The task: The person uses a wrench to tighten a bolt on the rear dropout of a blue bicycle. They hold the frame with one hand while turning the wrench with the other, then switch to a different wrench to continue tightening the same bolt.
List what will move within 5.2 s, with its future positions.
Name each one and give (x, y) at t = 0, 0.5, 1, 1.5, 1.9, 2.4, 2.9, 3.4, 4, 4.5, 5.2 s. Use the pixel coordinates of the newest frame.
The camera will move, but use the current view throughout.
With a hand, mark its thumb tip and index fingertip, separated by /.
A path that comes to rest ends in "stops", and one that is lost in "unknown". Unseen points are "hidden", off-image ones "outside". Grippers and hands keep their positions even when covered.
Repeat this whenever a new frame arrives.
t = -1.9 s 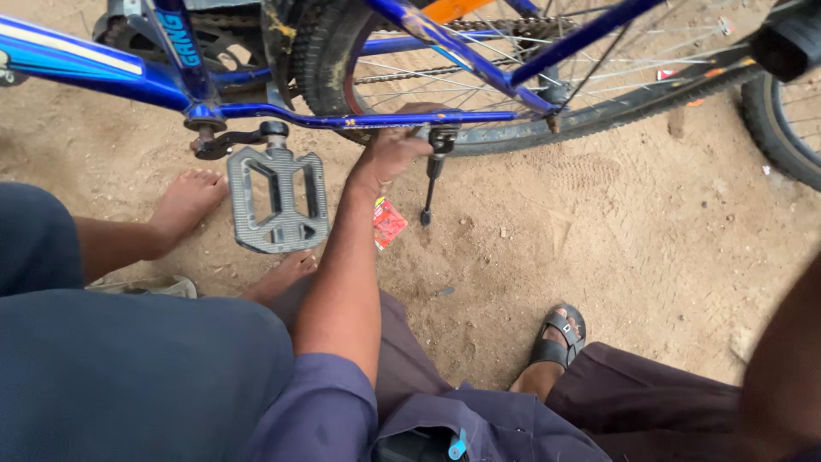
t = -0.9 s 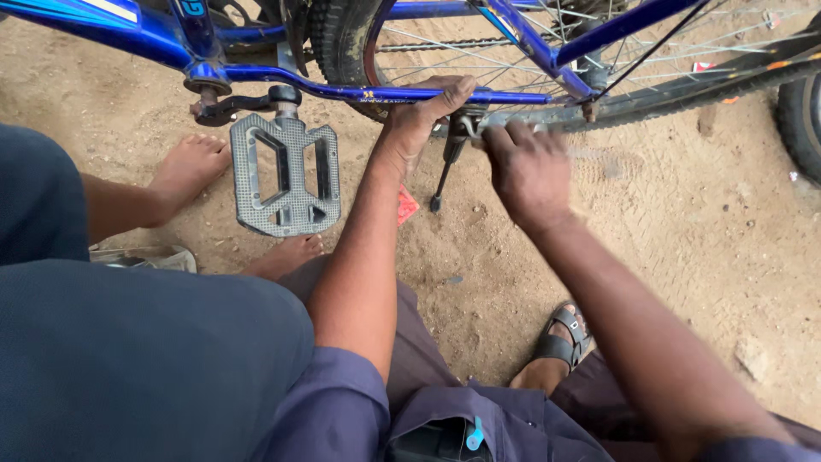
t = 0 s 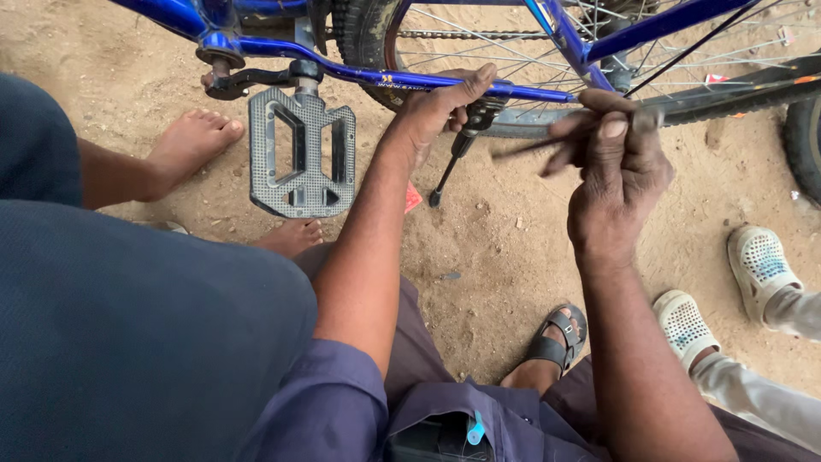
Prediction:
offset steel ring wrench: (571, 137) (566, 131) (547, 145) (577, 130) (442, 156) (525, 153) (574, 125) (544, 130) (581, 137) (519, 140) (526, 190)
left hand: (486, 79)/(490, 90) (483, 74)/(488, 87) (482, 71)/(490, 85) (482, 71)/(493, 85) (482, 65)/(495, 82) (481, 69)/(491, 72) (482, 67)/(494, 79) (480, 65)/(495, 74) (479, 71)/(492, 73) (480, 68)/(496, 75) (489, 75)/(487, 82)
right hand: (616, 123)/(588, 105) (595, 125)/(559, 128) (582, 146)/(576, 141) (597, 134)/(572, 133) (471, 160)/(470, 147) (573, 146)/(560, 143) (606, 125)/(585, 126) (598, 118)/(564, 117) (637, 134)/(608, 132) (553, 145)/(539, 133) (535, 212)/(536, 210)

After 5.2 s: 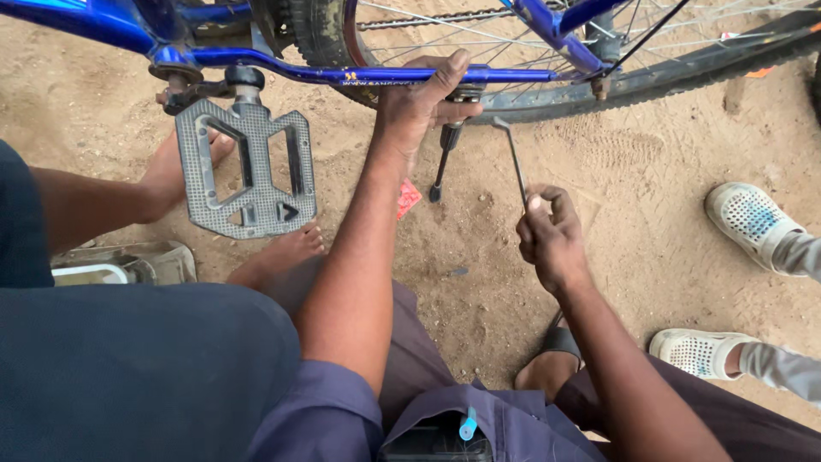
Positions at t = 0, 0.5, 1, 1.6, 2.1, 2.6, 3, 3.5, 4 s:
offset steel ring wrench: (520, 180) (505, 201) (482, 137) (480, 129) (508, 185) (560, 125) (519, 148) (519, 128) (568, 122)
right hand: (530, 202)/(531, 199) (497, 222)/(497, 232) (472, 124)/(465, 121) (468, 113)/(458, 104) (482, 166)/(483, 158) (490, 129)/(492, 125) (474, 139)/(486, 133) (483, 127)/(492, 126) (501, 139)/(499, 137)

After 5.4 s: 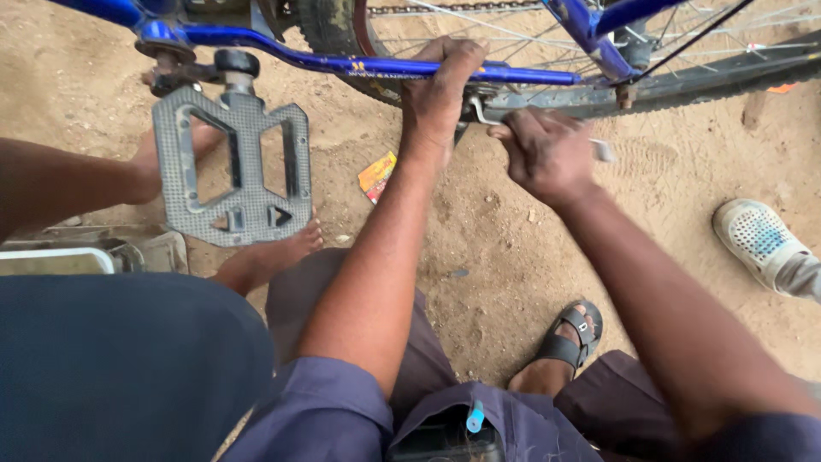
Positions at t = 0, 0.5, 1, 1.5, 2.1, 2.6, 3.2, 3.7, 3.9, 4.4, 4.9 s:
offset steel ring wrench: (539, 132) (581, 134) (530, 131) (580, 140) (529, 144) (592, 117) (543, 159) (556, 107) (511, 158) (581, 131) (550, 152)
left hand: (475, 45)/(477, 58) (477, 47)/(478, 59) (474, 42)/(466, 71) (478, 44)/(473, 67) (477, 45)/(472, 68) (477, 45)/(476, 62) stops
right hand: (490, 131)/(505, 130) (507, 140)/(524, 141) (488, 124)/(498, 127) (510, 139)/(528, 136) (486, 130)/(510, 138) (508, 135)/(537, 138) (492, 150)/(509, 150) (545, 121)/(529, 155) (496, 126)/(511, 158) (507, 131)/(539, 137) (492, 144)/(518, 149)

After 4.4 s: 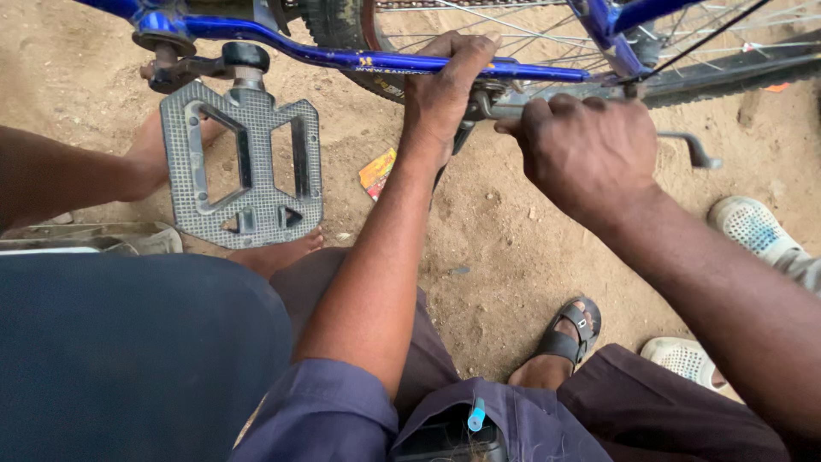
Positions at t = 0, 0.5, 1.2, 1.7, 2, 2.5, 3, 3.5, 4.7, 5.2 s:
offset steel ring wrench: (590, 128) (558, 149) (580, 119) (559, 135) (575, 132) (527, 139) (607, 105) (586, 137) (586, 131) (545, 138)
left hand: (487, 43)/(489, 58) (490, 37)/(486, 57) (481, 39)/(488, 48) (483, 32)/(486, 55) (483, 28)/(488, 39) (468, 22)/(490, 55) (463, 28)/(487, 51) (468, 21)/(490, 58) stops
right hand: (515, 128)/(547, 134) (500, 142)/(526, 146) (508, 130)/(539, 133) (548, 135)/(531, 140) (567, 133)/(541, 152) (538, 119)/(524, 165) (596, 132)/(559, 160) (514, 146)/(548, 157) (510, 140)/(542, 148) (494, 125)/(519, 136)

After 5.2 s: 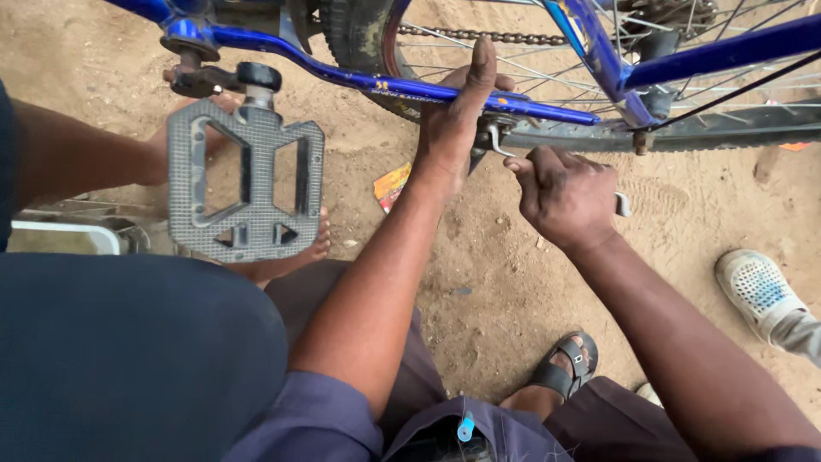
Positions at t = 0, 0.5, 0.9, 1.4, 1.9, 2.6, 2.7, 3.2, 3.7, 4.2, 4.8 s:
offset steel ring wrench: (554, 175) (506, 194) (593, 169) (573, 175) (561, 173) (541, 185) (572, 187) (595, 171) (535, 172) (526, 213) (478, 250)
blue bicycle: (384, 46) (384, 39) (384, 35) (383, 37) (383, 27) (380, 18) (380, 23) (382, 19) (376, 11) outside (436, 12)
left hand: (481, 54)/(507, 90) (485, 51)/(507, 85) (484, 66)/(484, 118) (478, 139)/(505, 80) (477, 130)/(510, 83) (480, 145)/(514, 85) (476, 146)/(512, 86) (460, 135)/(508, 83) (466, 137)/(511, 81) (500, 153)/(527, 85) (493, 142)/(530, 87)
right hand: (505, 156)/(528, 170) (494, 172)/(503, 174) (532, 173)/(556, 174) (533, 176)/(566, 184) (562, 182)/(592, 200) (534, 184)/(556, 205) (557, 195)/(588, 204) (597, 184)/(617, 191) (539, 173)/(547, 184) (513, 218)/(538, 221) (521, 130)/(544, 114)

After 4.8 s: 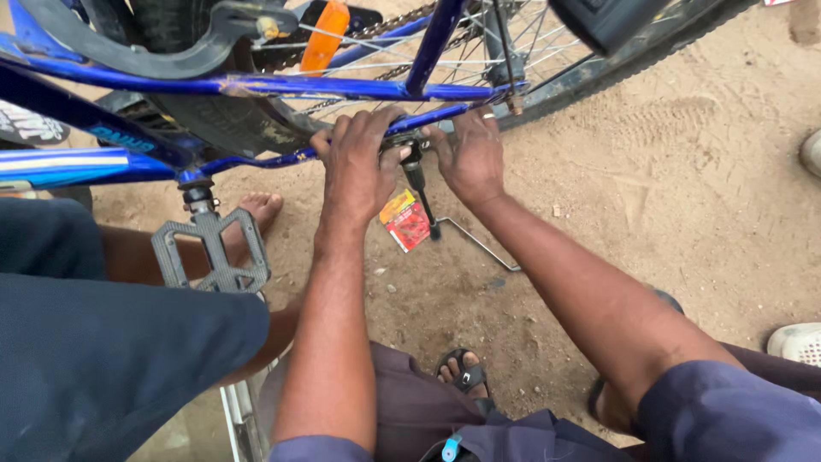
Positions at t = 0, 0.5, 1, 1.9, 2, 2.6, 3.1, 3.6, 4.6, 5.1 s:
offset steel ring wrench: hidden hidden hidden (469, 181) (466, 219) (433, 230) stops
blue bicycle: (314, 92) (307, 96) (306, 96) (307, 97) (303, 97) (301, 102) (301, 103) (300, 104) (298, 110) (299, 116)
right hand: (436, 134)/(451, 113) (444, 127)/(451, 128) (481, 121)/(488, 120) (455, 175)/(469, 185) (448, 175)/(452, 162) (426, 126)/(412, 117) (426, 118)/(417, 118) stops

